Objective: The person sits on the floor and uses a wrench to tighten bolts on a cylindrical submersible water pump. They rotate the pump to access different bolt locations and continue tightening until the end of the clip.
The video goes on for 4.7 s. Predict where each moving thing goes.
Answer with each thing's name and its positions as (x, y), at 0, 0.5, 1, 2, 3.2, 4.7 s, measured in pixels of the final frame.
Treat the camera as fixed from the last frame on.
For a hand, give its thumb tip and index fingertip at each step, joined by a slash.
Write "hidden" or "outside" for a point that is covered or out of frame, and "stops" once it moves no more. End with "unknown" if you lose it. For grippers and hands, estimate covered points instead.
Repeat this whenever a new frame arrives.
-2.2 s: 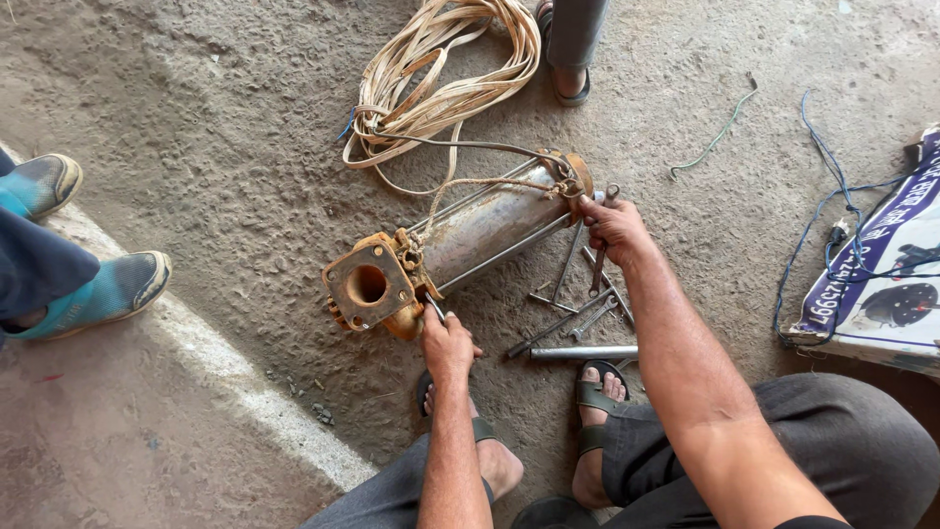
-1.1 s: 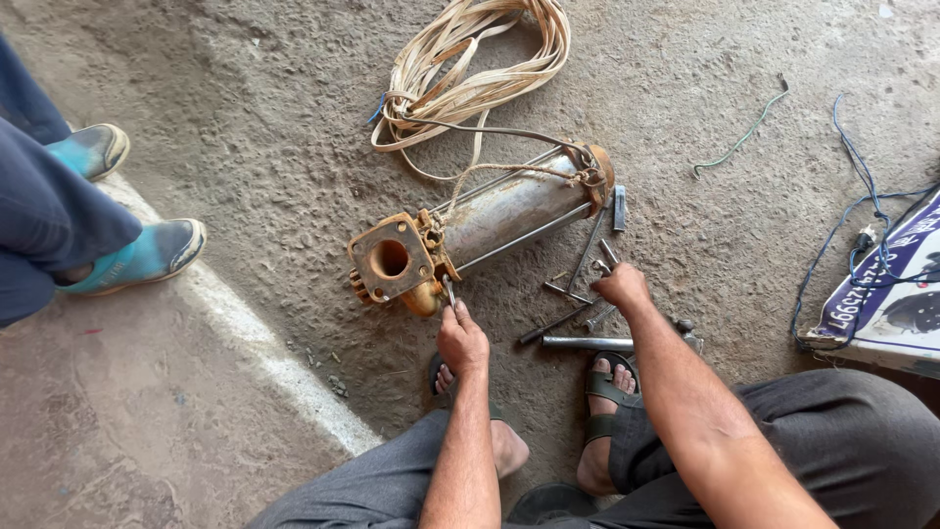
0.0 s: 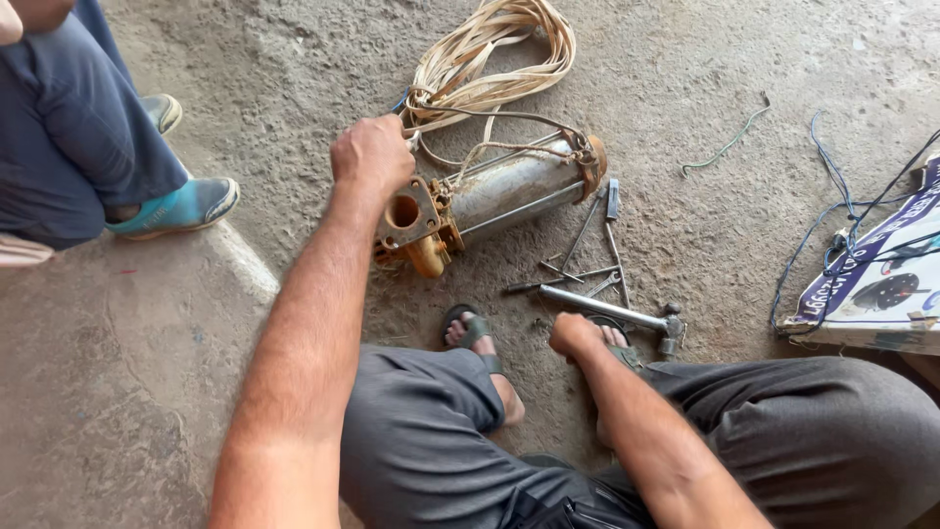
short silver wrench: (410, 140) (411, 145) (399, 126) (423, 167) (417, 179) (414, 190)
long ring spanner: hidden (540, 428) hidden hidden hidden (540, 281)
left hand: (395, 154)/(392, 155) (399, 135)/(404, 134) (385, 114)/(389, 113) (412, 169)/(416, 165) (404, 177)/(401, 172) (413, 161)/(412, 173)
right hand: (563, 339)/(564, 342) (557, 470)/(549, 471) outside (553, 453)/(552, 453) (562, 390)/(566, 388) (556, 277)/(549, 285)

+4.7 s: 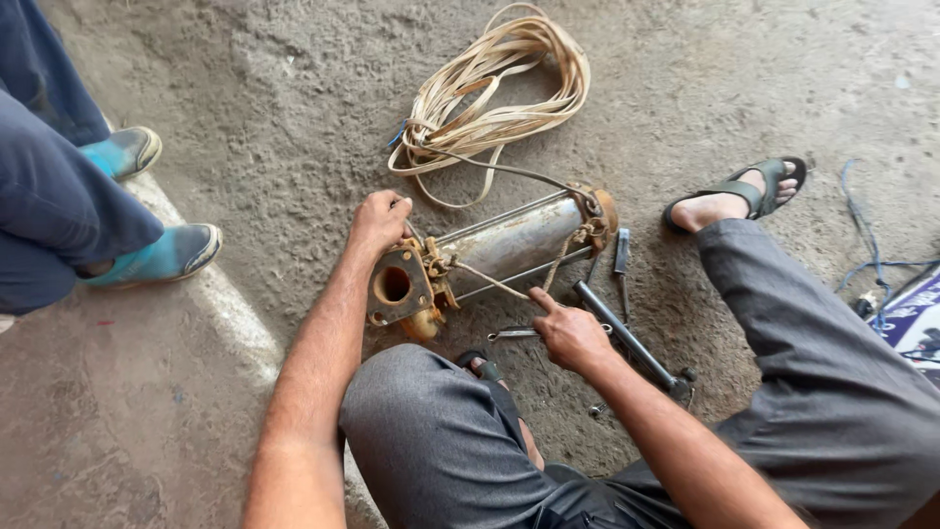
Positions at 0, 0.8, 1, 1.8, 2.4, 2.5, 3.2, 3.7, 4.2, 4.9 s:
short silver wrench: (410, 231) (412, 239) (412, 242) (412, 248) (423, 235) (427, 236) (424, 245) (429, 244) (432, 253) (435, 259)
long ring spanner: (540, 332) (648, 235) (635, 195) (595, 147) (602, 146) (601, 149) (617, 187) (688, 136) (608, 143) (611, 157)
left hand: (409, 201)/(408, 212) (415, 209)/(411, 221) (413, 214)/(408, 226) (410, 217)/(405, 231) (415, 188)/(411, 207) (416, 187)/(414, 206) (407, 197)/(410, 219) (415, 193)/(413, 210) (416, 203)/(417, 224) (418, 205)/(417, 225)
right hand: (558, 330)/(550, 337) (666, 250)/(665, 233) (649, 200)/(657, 199) (572, 111)/(585, 115) (597, 85)/(598, 106) (602, 80)/(600, 104) (674, 154)/(666, 200) (804, 70)/(758, 128) (596, 47)/(590, 80) (617, 59)/(611, 87)

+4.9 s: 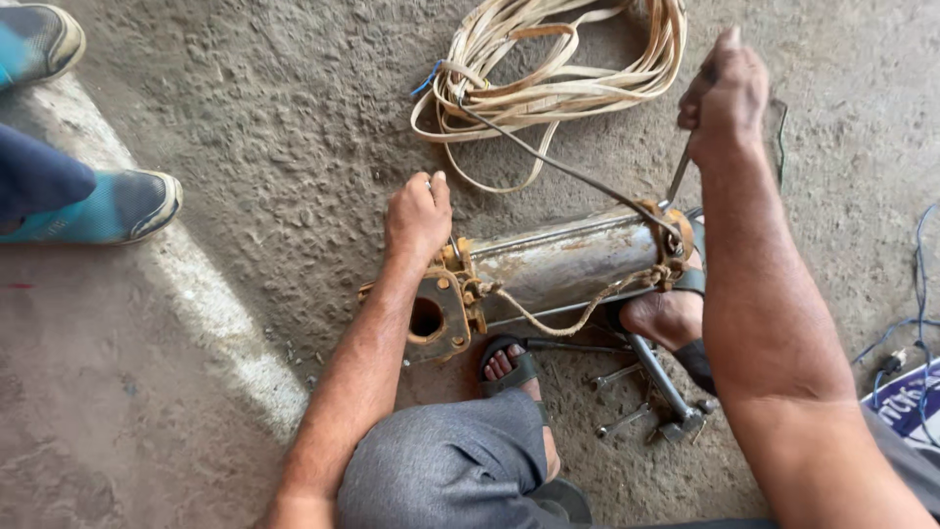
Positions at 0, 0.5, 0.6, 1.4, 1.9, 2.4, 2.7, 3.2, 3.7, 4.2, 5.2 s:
short silver wrench: (451, 242) (443, 226) (437, 223) (447, 218) (421, 210) (445, 239) (448, 242) (458, 246) (452, 234) (440, 214) (443, 222)
long ring spanner: (686, 159) (713, 235) (711, 231) (712, 226) (710, 228) (709, 227) (708, 227) (710, 228) (710, 225) (713, 225) (712, 159)
left hand: (440, 175)/(434, 197) (422, 172)/(428, 194) (412, 170)/(419, 193) (458, 197)/(450, 208) (420, 227)/(413, 230) (440, 243)/(433, 235) (434, 231)/(427, 225) (464, 230)/(459, 236) (477, 188)/(459, 221) (454, 142)/(442, 178) (457, 147)/(446, 183)
right hand: (735, 33)/(715, 69) (824, 232)/(786, 278) (826, 233)/(781, 275) (833, 220)/(783, 259) (826, 223)/(781, 262) (819, 223)/(779, 262) (819, 223)/(779, 265) (818, 224)/(778, 264) (818, 215)/(781, 255) (832, 211)/(792, 249) (771, 70)/(774, 71)

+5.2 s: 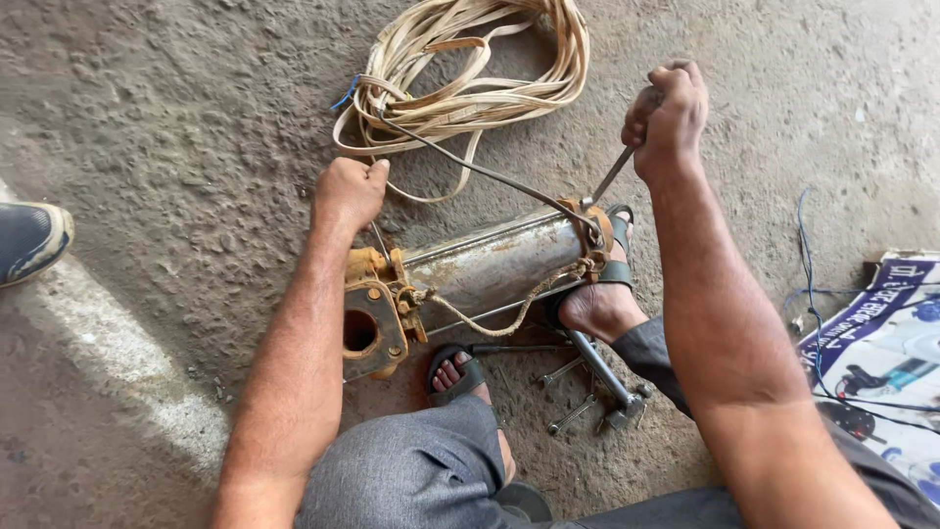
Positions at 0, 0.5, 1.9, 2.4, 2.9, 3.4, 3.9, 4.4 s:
short silver wrench: (378, 237) (381, 242) (381, 233) (382, 237) (384, 236) (374, 218) (355, 211) (345, 211)
long ring spanner: (623, 159) (592, 151) (683, 214) (622, 148) (622, 171) (620, 247) (729, 231) (688, 249)
left hand: (384, 161)/(377, 197) (386, 167)/(380, 202) (382, 160)/(376, 180) (385, 164)/(381, 196) (389, 162)/(385, 194) (367, 140)/(367, 172) (345, 132)/(339, 160) (329, 138)/(327, 172)
right hand: (662, 77)/(664, 77) (596, 62)/(594, 63) (801, 179)/(781, 202) (658, 21)/(655, 44) (688, 79)/(677, 92) (620, 265)/(624, 258) (728, 229)/(735, 216) (689, 257)/(688, 246)

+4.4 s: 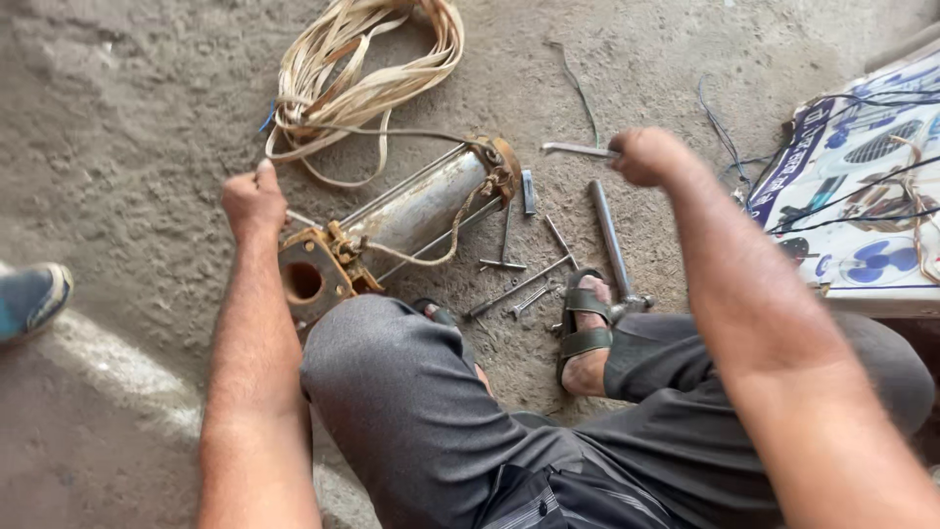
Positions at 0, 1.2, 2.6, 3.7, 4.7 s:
short silver wrench: (300, 219) (280, 240) (295, 253) (292, 261) (307, 251)
long ring spanner: (590, 150) (513, 256) stops
left hand: (265, 159)/(275, 190) (242, 181)/(257, 215) (266, 200)/(275, 235) (265, 209)/(274, 243) (282, 199)/(290, 233)
right hand: (612, 166)/(612, 160) (508, 286)/(522, 283) (474, 163)/(478, 167) (472, 172)/(472, 174) (480, 173)/(478, 176)

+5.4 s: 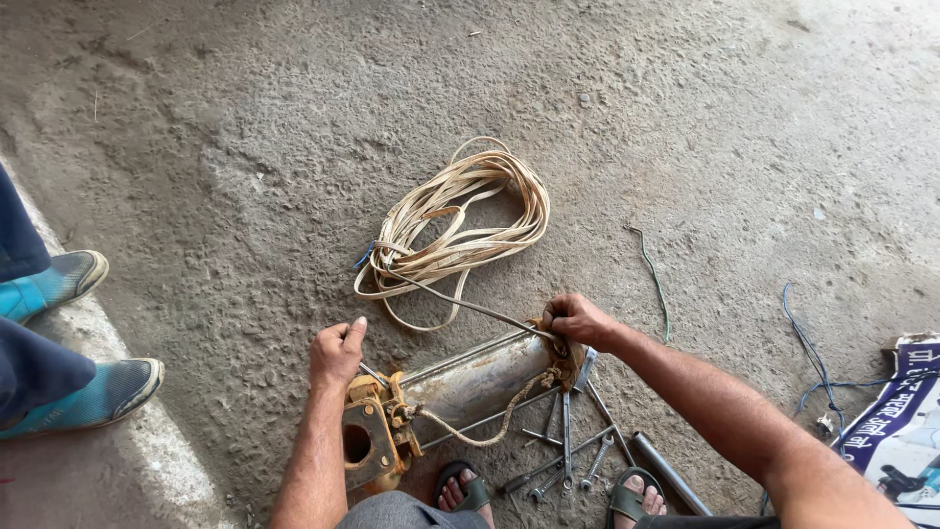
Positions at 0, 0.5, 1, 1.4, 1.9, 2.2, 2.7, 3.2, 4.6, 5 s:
right hand: (548, 324)/(545, 327) (541, 315)/(544, 322) (535, 314)/(538, 313) (532, 321)/(526, 319) (531, 317)/(532, 323) stops

